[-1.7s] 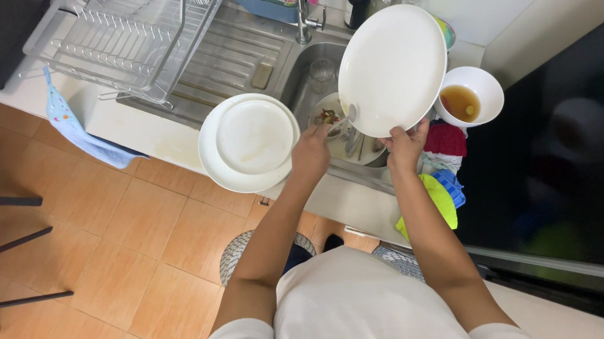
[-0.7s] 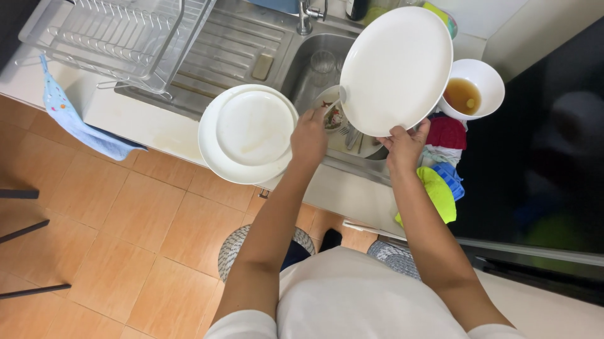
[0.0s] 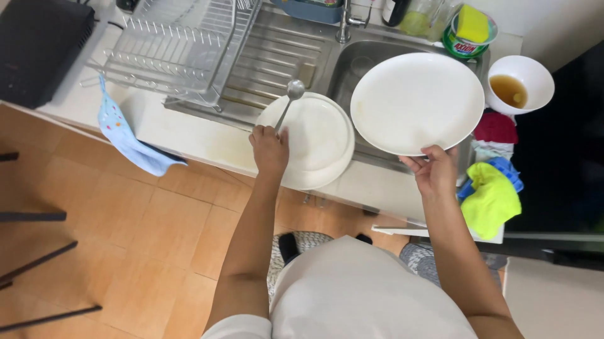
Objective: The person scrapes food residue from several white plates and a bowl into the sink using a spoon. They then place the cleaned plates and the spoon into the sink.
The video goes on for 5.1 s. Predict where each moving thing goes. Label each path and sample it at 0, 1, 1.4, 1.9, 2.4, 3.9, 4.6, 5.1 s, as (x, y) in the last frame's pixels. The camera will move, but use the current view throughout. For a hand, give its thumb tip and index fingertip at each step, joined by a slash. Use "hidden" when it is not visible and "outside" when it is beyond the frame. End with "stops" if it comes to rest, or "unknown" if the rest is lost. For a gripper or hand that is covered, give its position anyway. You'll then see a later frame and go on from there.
large white plate: (418, 104) (398, 134) (330, 140) (326, 141) (319, 142) (311, 148) (311, 148) (305, 144)
small white plate: (311, 134) (283, 113) (273, 109) (274, 119) (275, 114) (308, 139) (314, 139) (305, 140)
metal spoon: (287, 106) (239, 79) (210, 86) (214, 88) (225, 77) (281, 99) (298, 118) (285, 130)
left hand: (285, 130)/(275, 134) (241, 118)/(241, 123) (229, 128)/(231, 131) (230, 132)/(231, 135) (233, 118)/(233, 122) (275, 133)/(275, 133) (293, 138)/(282, 141) (275, 147)/(266, 146)
right hand: (426, 150)/(439, 134) (416, 181)/(425, 163) (360, 170)/(362, 155) (352, 172)/(357, 156) (340, 174)/(346, 163) (333, 151)/(332, 139) (344, 147)/(339, 139) (342, 156)/(344, 143)

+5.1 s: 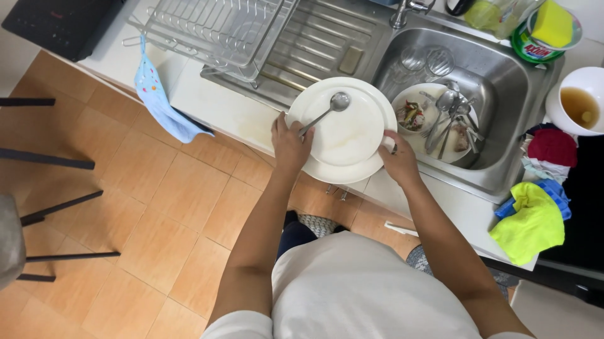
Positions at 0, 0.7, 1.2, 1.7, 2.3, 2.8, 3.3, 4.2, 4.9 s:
large white plate: (342, 130) (340, 105) (343, 49) (351, 39) (353, 25) stops
small white plate: (343, 125) (342, 101) (346, 44) (355, 35) (354, 22) stops
metal spoon: (325, 113) (323, 81) (329, 20) (339, 12) (388, 57) (437, 83) (448, 89) (495, 83) (525, 66)
white bowl: (582, 102) (582, 102) (582, 102) (582, 102) (582, 102) (582, 102) (582, 102) (592, 89) (571, 80)
left hand: (312, 130)/(302, 128) (311, 95)/(304, 99) (317, 35)/(310, 41) (327, 26)/(322, 29) (377, 72)/(379, 64) (417, 108)/(419, 97) (426, 110)/(426, 101) (487, 105)/(478, 107) (538, 98)/(512, 104)
right hand: (379, 146)/(383, 133) (373, 117)/(380, 110) (375, 62)/(384, 56) (382, 54)/(390, 48) (425, 103)/(426, 103) (449, 119)/(445, 121) (448, 120)/(444, 122) (603, 114)/(594, 116) (587, 109)/(579, 103)

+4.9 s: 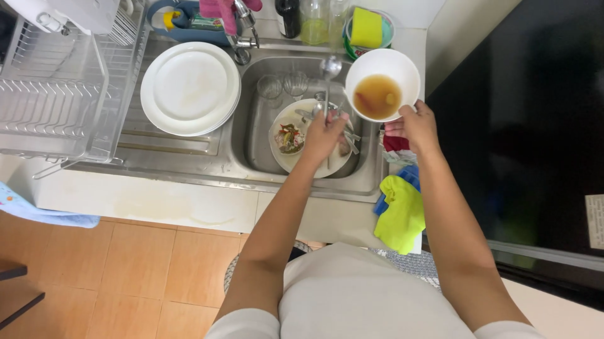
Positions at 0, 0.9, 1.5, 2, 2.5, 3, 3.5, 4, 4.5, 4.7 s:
metal spoon: (327, 89) (247, 105) (263, 90) (278, 85) (302, 88) (250, 97) (246, 101) (258, 104) (254, 107) (222, 114)
white bowl: (382, 85) (289, 119) (289, 106) (293, 102) (306, 103) (294, 113) (302, 115) (308, 127) (301, 120) (275, 119)
left hand: (347, 116)/(335, 123) (269, 129)/(267, 125) (286, 116)/(276, 113) (295, 114)/(279, 108) (305, 127)/(287, 115) (273, 120)/(267, 127) (252, 122)/(261, 128) (273, 130)/(269, 135) (271, 127)/(272, 131) (245, 130)/(244, 140)
right hand: (402, 108)/(399, 102) (323, 130)/(323, 126) (327, 123)/(327, 119) (326, 122)/(323, 114) (323, 124)/(320, 115) (304, 139)/(310, 122) (308, 144)/(327, 114) (313, 155)/(331, 132) (310, 145)/(325, 124) (286, 142)/(300, 118)

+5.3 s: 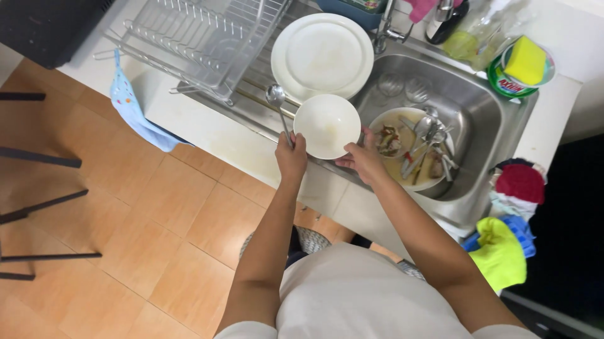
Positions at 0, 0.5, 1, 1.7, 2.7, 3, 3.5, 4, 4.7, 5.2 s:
metal spoon: (281, 113) (244, 100) (258, 101) (377, 130) (423, 135) (396, 126) (402, 124) (409, 119) (415, 128) (404, 141)
white bowl: (327, 126) (294, 123) (281, 117) (266, 108) stops
left hand: (299, 134)/(295, 144) (259, 121)/(256, 131) (252, 122)/(251, 123) (367, 142)/(368, 144) (410, 144)/(411, 142) (385, 136)/(388, 132) (392, 136)/(391, 131) (409, 134)/(404, 136) (406, 137)/(403, 130) (408, 167)/(410, 161)
right hand: (346, 146)/(359, 127) (303, 142)/(322, 129) (294, 129)/(308, 123) (402, 148)/(399, 148) (422, 131)/(426, 120) (407, 132)/(411, 131) (419, 158)/(425, 154) (424, 146)/(426, 152) (428, 151)/(434, 146) (413, 170)/(412, 169)

